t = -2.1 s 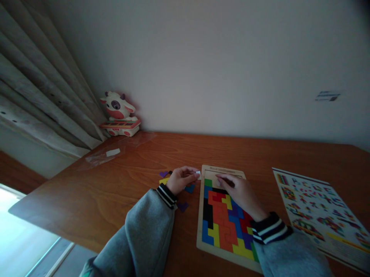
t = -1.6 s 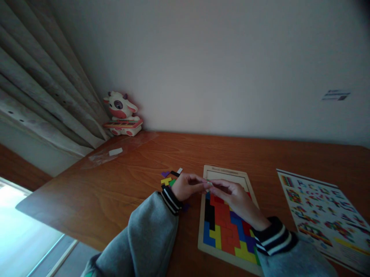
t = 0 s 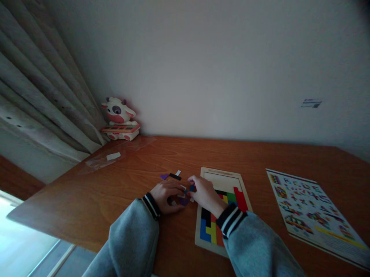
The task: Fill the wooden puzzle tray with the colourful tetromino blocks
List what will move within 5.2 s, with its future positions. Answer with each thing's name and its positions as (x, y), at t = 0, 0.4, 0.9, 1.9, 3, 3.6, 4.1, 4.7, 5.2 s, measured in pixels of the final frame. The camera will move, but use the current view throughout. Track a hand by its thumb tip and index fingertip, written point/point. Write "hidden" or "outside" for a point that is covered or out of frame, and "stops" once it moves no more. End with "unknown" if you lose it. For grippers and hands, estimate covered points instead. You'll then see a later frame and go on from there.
blue L-shaped block: (190, 189) (195, 184) (228, 177) (213, 186) (218, 189) stops
purple T-shaped block: (183, 202) (183, 202) (183, 202) (187, 195) (222, 180) (240, 173) (225, 178) (213, 185) (213, 185)
yellow block: (167, 182) (167, 182) (167, 182) (167, 182) hidden (169, 182) (205, 179) (217, 192) (237, 176)
left hand: (183, 209)/(186, 197) (184, 207)/(186, 197) (188, 205)/(191, 196) (190, 201)/(192, 191) (184, 190)/(186, 182) (171, 185)/(169, 176) (205, 184)/(204, 184) (221, 198)/(216, 198) (218, 193)/(215, 192)
right hand: (190, 193)/(187, 182) (191, 186)/(189, 182) (228, 178)/(225, 177) (218, 189)/(214, 184) (224, 182)/(222, 184) (242, 173)/(244, 179) (228, 179)/(227, 178) (220, 189)/(214, 186) (238, 175)/(236, 176)

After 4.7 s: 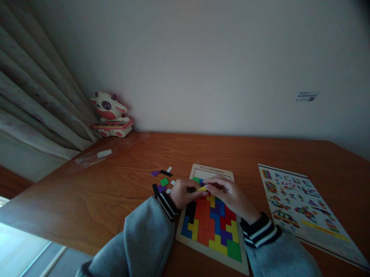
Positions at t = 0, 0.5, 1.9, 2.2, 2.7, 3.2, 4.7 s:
purple T-shaped block: (202, 181) (202, 181) (202, 181) (202, 181) (202, 181) (202, 181) (232, 167)
yellow block: (202, 189) (224, 172) (227, 179) (230, 180) (228, 182) (228, 184) (228, 186)
right hand: (208, 186)/(202, 183) (226, 171)/(225, 172) (223, 180)/(223, 173) (225, 178)/(225, 174) (228, 178)/(227, 170) (228, 179)/(225, 173) (235, 167)/(235, 165)

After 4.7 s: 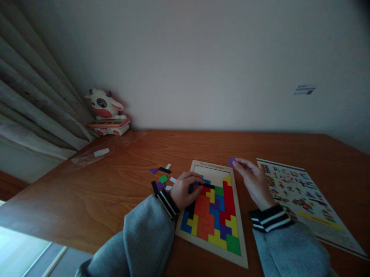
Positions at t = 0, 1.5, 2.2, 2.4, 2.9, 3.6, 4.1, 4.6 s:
purple T-shaped block: (231, 162) (224, 174) (225, 174) (226, 172) (226, 173) (225, 174) stops
black bar block: (155, 187) (155, 187) (155, 187) (155, 187) (155, 186) (155, 185) (154, 178) (152, 182)
left hand: (202, 187)/(205, 184) (202, 188)/(205, 186) (201, 188)/(205, 185) (201, 188)/(205, 184) (187, 180)/(190, 176) (159, 191)/(161, 179) (157, 181)/(158, 172) (162, 185)/(161, 171)
right hand: (234, 162)/(234, 160) (225, 170)/(226, 170) (227, 169)/(226, 170) (223, 172)/(225, 169) stops

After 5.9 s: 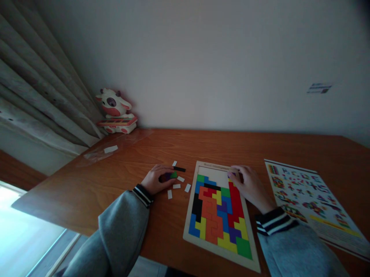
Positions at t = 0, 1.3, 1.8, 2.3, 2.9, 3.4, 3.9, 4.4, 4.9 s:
green square block: (174, 175) (173, 176) (202, 188) (227, 168) (227, 169) (228, 168) (224, 170) (216, 176) (215, 176)
black bar block: (180, 169) (180, 169) (180, 169) (182, 169) (180, 169) (200, 170) (216, 172) (219, 174) (218, 178)
left hand: (175, 180)/(175, 172) (175, 170)/(174, 164) (205, 185)/(199, 174) (177, 171)/(181, 167) (176, 170)/(180, 167) (192, 173)/(196, 171) (205, 175)/(209, 175) (208, 179)/(213, 178) (214, 188)/(215, 175)
right hand: (230, 173)/(231, 169) (230, 172)/(231, 168) (205, 193)/(204, 186) (230, 171)/(228, 168) (231, 169)/(230, 167) (232, 169)/(229, 166) (227, 171)/(223, 168) (218, 177)/(214, 178) (217, 179)/(216, 177)

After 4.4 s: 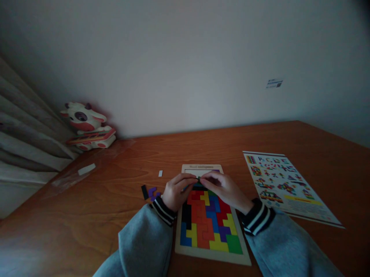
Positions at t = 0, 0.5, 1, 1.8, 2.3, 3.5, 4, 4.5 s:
green square block: (199, 179) (199, 179) (210, 167) (210, 168) (209, 170) (217, 165) (211, 173) (211, 185)
black bar block: (197, 179) (197, 184) (206, 170) (205, 170) (203, 173) (212, 167) (202, 178) (203, 197)
black bar block: (145, 192) (145, 192) (146, 194) (146, 197) (150, 198) (165, 194) (158, 194) (151, 194)
purple block: (153, 190) (153, 190) (153, 191) (155, 193) (162, 193) (176, 190) (175, 183) (197, 183)
purple block: (155, 196) (155, 196) (155, 196) (157, 198) (164, 195) hidden hidden hidden
left hand: (193, 183)/(198, 181) (200, 191)/(199, 178) (172, 191)/(173, 179) (154, 199)/(154, 189) (161, 198)/(164, 188) (175, 194)/(178, 186) (177, 189)/(175, 181) (199, 185)/(197, 183)
right hand: (202, 180)/(199, 180) (202, 181)/(201, 179) (212, 168)/(211, 167) (212, 169)/(211, 168) (209, 171)/(209, 170) (216, 166)/(216, 162) (208, 176)/(210, 174) (205, 192)/(204, 187)

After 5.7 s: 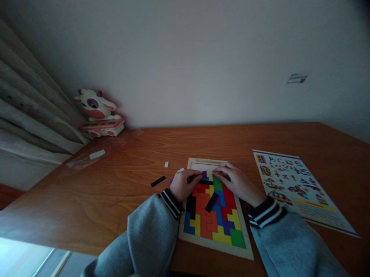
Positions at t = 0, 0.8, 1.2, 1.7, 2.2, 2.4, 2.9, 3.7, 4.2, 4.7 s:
black bar block: (212, 202) (212, 202) (212, 202) (212, 202) (212, 202) (208, 196) (228, 161) (215, 167) stops
black bar block: (158, 182) (158, 182) (158, 182) (158, 182) (158, 182) (158, 181) (158, 178) (195, 166) (198, 164) (202, 165)
left hand: (202, 177)/(204, 174) (196, 174)/(201, 171) (196, 175)/(203, 174) (200, 183)/(206, 179) (189, 174)/(193, 173) (179, 170)/(183, 168) (153, 181)/(158, 177) (194, 162)/(193, 162) (200, 181)/(202, 172) (199, 178)/(200, 171)
right hand: (216, 174)/(211, 173) (213, 178)/(208, 177) (212, 184)/(204, 178) (213, 182)/(206, 176) (210, 210)/(211, 202) (208, 197)/(209, 197) (230, 160)/(227, 159) (221, 169)/(216, 167) (221, 169)/(216, 167) (214, 175)/(211, 167)

